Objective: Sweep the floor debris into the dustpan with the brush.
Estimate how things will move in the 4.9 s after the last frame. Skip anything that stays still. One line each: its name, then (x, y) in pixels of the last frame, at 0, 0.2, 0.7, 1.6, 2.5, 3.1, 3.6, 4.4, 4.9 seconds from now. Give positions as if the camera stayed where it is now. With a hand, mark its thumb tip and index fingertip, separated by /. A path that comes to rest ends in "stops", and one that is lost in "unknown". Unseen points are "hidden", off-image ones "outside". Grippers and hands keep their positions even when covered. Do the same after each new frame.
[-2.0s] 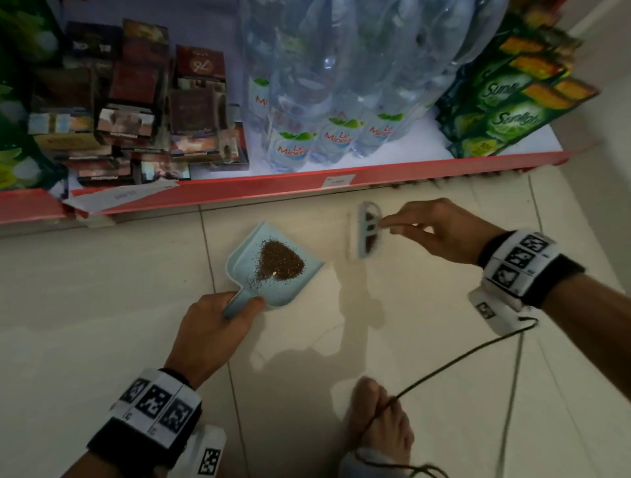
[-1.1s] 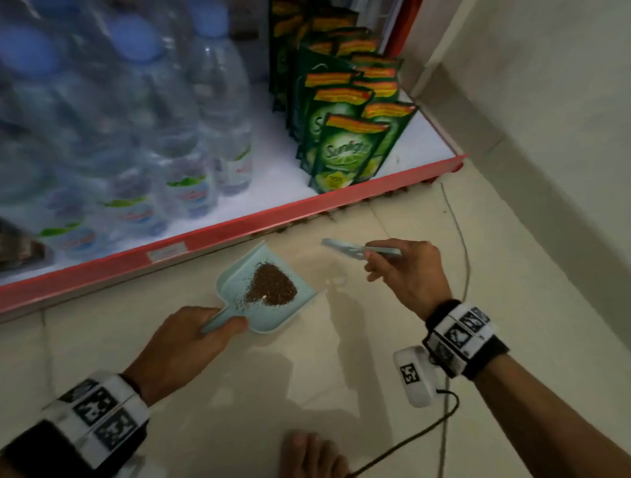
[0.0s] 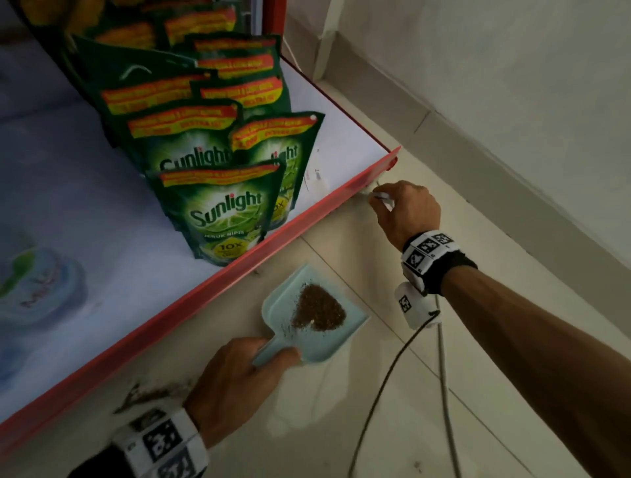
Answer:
light blue dustpan: (312, 314) (299, 320) (286, 324) (260, 350) (252, 357) (285, 323) (279, 306) (270, 321) (259, 348)
small light blue hand brush: (378, 197) (369, 199) (352, 208) (336, 225) (315, 238) (351, 222) (360, 200) (297, 252) (297, 269)
brown granular debris: hidden hidden (312, 233) (279, 271) (275, 279) (275, 279) (277, 281) (280, 285) (270, 289)
left hand: (297, 347)/(264, 375) (283, 354)/(251, 381) (271, 361)/(227, 386) (243, 391)/(204, 430) (238, 396)/(211, 433) (273, 357)/(245, 391) (270, 339)/(247, 372) (259, 357)/(235, 391) (248, 386)/(217, 422)
right hand: (374, 198)/(373, 196) (364, 204)/(358, 200) (348, 210)/(342, 207) (348, 231)/(350, 235) (331, 242)/(317, 237) (368, 234)/(355, 225) (366, 205)/(356, 195) (308, 251)/(288, 242) (308, 271)/(305, 276)

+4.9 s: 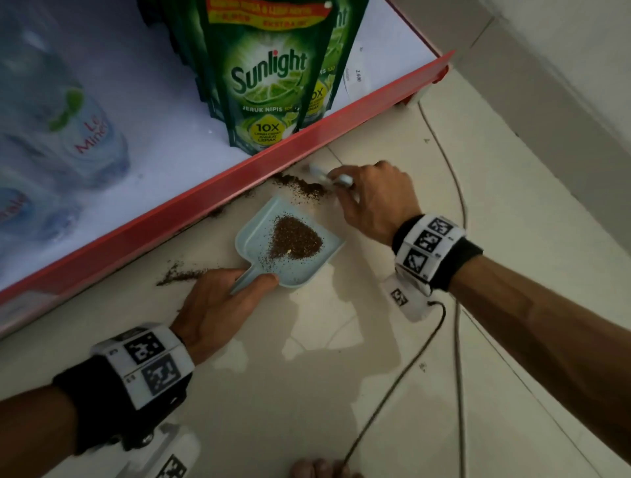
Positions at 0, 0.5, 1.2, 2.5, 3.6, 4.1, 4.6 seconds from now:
light blue dustpan: (287, 242) (265, 261) (212, 295) (174, 311) (159, 329) (150, 335) (149, 337)
small light blue hand brush: (327, 176) (316, 181) (268, 204) (244, 235) (244, 235) (253, 209) (278, 189)
brown granular debris: (302, 186) (297, 188) (267, 221) (235, 266) (225, 269) (231, 264) (234, 258)
left hand: (275, 274)/(247, 299) (254, 296)/(226, 333) (198, 343)/(174, 387) (168, 355)/(137, 405) (151, 375)/(118, 428) (142, 384)/(111, 434) (141, 382)/(109, 436)
right hand: (339, 178)/(335, 186) (336, 188)/(325, 189) (289, 212)/(271, 199) (261, 236)/(244, 227) (271, 236)/(248, 229) (278, 218)/(247, 208) (287, 193)/(262, 176)

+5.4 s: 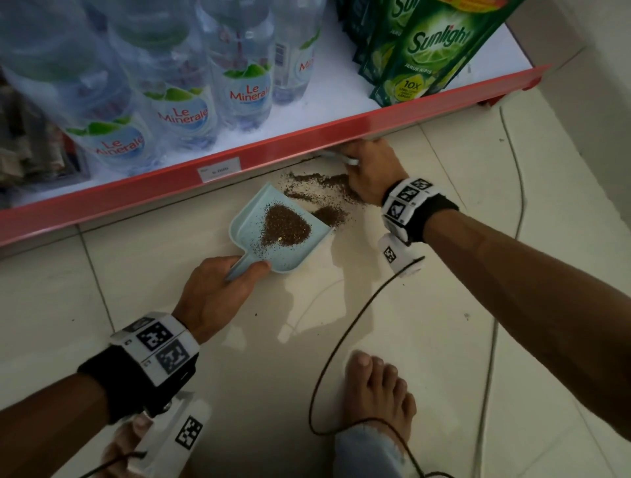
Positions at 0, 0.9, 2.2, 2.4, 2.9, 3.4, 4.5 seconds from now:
light blue dustpan: (278, 229) (272, 235) (257, 241) (240, 247) (216, 252) (187, 259) (223, 263)
small light blue hand brush: (338, 157) (340, 156) (286, 181) (288, 171) (275, 175) (231, 191) (290, 198)
brown granular debris: (328, 197) (328, 201) (309, 214) (311, 215) (299, 219) (282, 230) (298, 221)
left hand: (266, 258)/(241, 286) (261, 266)/(238, 296) (247, 274)/(223, 306) (232, 281)/(212, 315) (208, 286)/(191, 321) (182, 295)/(162, 331) (212, 301)/(181, 332)
right hand: (350, 163)/(328, 153) (366, 165)/(338, 150) (312, 186)/(285, 175) (315, 174)/(291, 172) (303, 183)/(273, 165) (269, 197)/(235, 181) (321, 204)/(296, 197)

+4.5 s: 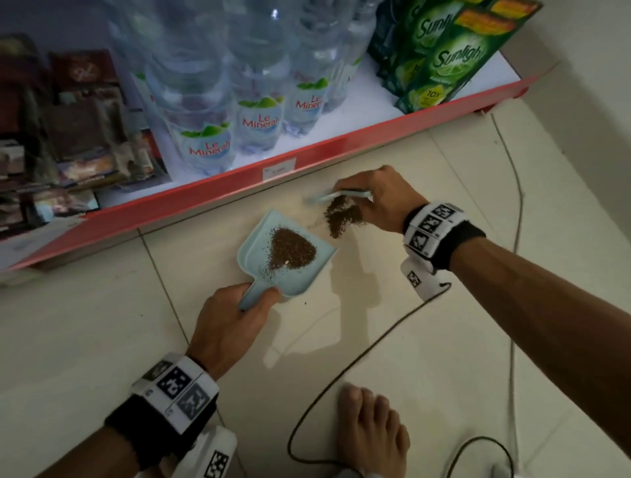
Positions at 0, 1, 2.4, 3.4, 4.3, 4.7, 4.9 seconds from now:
light blue dustpan: (284, 253) (295, 240) (307, 237) (303, 264) (283, 282) (245, 306) (241, 305)
small light blue hand brush: (333, 195) (357, 162) (386, 176) (386, 206) (381, 193) (291, 244) (341, 209)
brown granular debris: (342, 215) (354, 207) (363, 206) (356, 213) (355, 218) (348, 213) (348, 213)
left hand: (276, 288)/(252, 317) (289, 271)/(264, 301) (299, 267)/(272, 295) (294, 301)/(266, 324) (273, 317)/(247, 349) (236, 349)/(213, 380) (231, 350)/(212, 381)
right hand: (362, 199)/(338, 194) (375, 167)/(349, 157) (404, 179)/(389, 167) (396, 212)/(392, 224) (391, 197)/(384, 193) (297, 239)/(302, 233) (346, 203)/(354, 204)

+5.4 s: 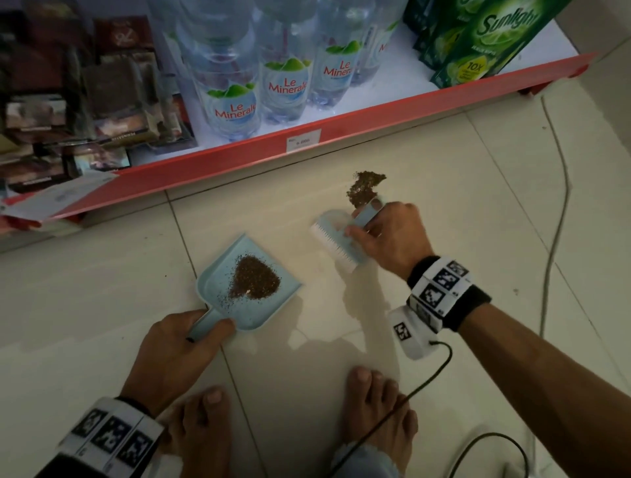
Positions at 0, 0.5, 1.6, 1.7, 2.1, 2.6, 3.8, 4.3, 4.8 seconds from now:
light blue dustpan: (246, 283) (254, 278) (302, 253) (305, 252) (318, 247) (322, 245) (306, 243) (285, 242) (292, 243)
small light blue hand brush: (343, 235) (329, 220) (374, 192) (384, 197) (405, 173) (430, 151) (390, 144) (372, 142) (357, 149)
brown granular debris: (364, 188) (364, 188) (382, 203) (382, 205) (380, 198) (375, 207) stops
left hand: (231, 319)/(216, 340) (237, 316)/(223, 336) (284, 289)/(262, 307) (287, 286)/(263, 304) (300, 278)/(273, 297) (305, 274)/(282, 292) (291, 272)/(271, 290) (270, 274)/(256, 287) (277, 273)/(260, 289)
right hand: (347, 225)/(353, 227) (338, 211)/(344, 213) (392, 199)/(379, 188) (402, 205)/(387, 193) (416, 175)/(410, 181) (439, 160)/(432, 170) (405, 147)/(388, 140) (388, 139)/(372, 136) (377, 150)/(356, 145)

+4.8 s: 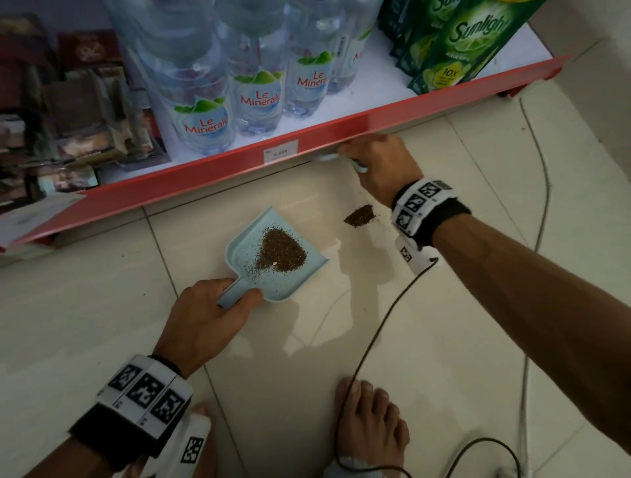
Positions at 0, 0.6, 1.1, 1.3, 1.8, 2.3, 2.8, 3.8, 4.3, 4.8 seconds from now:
light blue dustpan: (274, 255) (281, 253) (280, 254) (279, 255) (307, 253) (314, 255) (314, 262) (336, 259) (334, 260) (330, 261)
small light blue hand brush: (337, 158) (327, 186) (328, 184) (365, 208) (380, 195) (411, 210) (406, 186) (364, 232) (354, 238) (345, 237)
brown granular debris: (360, 216) (360, 216) (360, 216) (364, 214) (363, 216) (365, 227) (366, 228) (353, 240) (346, 251) (340, 255)
left hand: (258, 287)/(243, 304) (265, 286)/(247, 305) (262, 287)/(242, 310) (261, 288)/(236, 312) (290, 282)/(267, 303) (299, 285)/(271, 306) (305, 287)/(279, 313) (330, 282)/(309, 301) (330, 283)/(311, 305) (326, 284)/(309, 308)
right hand: (357, 157)/(336, 153) (355, 186)/(327, 184) (354, 186)/(329, 183) (397, 204)/(373, 198) (395, 199)/(379, 196) (420, 215)/(419, 232) (416, 191)/(411, 198) (373, 231)/(373, 240) (364, 238)/(367, 244) (360, 240)/(356, 244)

